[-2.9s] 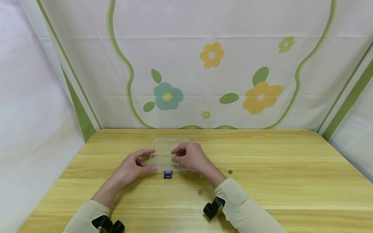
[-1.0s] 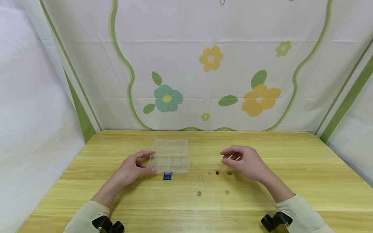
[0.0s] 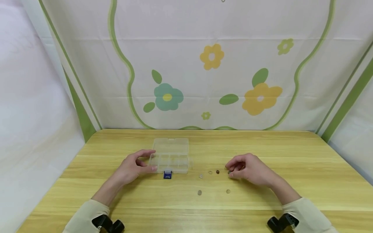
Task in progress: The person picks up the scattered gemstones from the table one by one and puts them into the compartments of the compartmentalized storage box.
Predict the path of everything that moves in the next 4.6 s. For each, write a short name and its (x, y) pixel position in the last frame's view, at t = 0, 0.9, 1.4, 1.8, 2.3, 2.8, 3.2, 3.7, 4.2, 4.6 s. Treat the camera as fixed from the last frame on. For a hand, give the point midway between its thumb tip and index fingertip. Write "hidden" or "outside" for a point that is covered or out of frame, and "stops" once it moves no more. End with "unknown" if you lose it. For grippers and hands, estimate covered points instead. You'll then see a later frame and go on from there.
small dark green gemstone: (229, 172) (229, 173) (229, 173) (230, 173) (231, 173) (230, 173) (227, 167) (215, 160) (198, 157) (184, 155)
right hand: (228, 174) (229, 177) (230, 177) (230, 177) (230, 177) (231, 176) (228, 170) (216, 163) (198, 160) (185, 158)

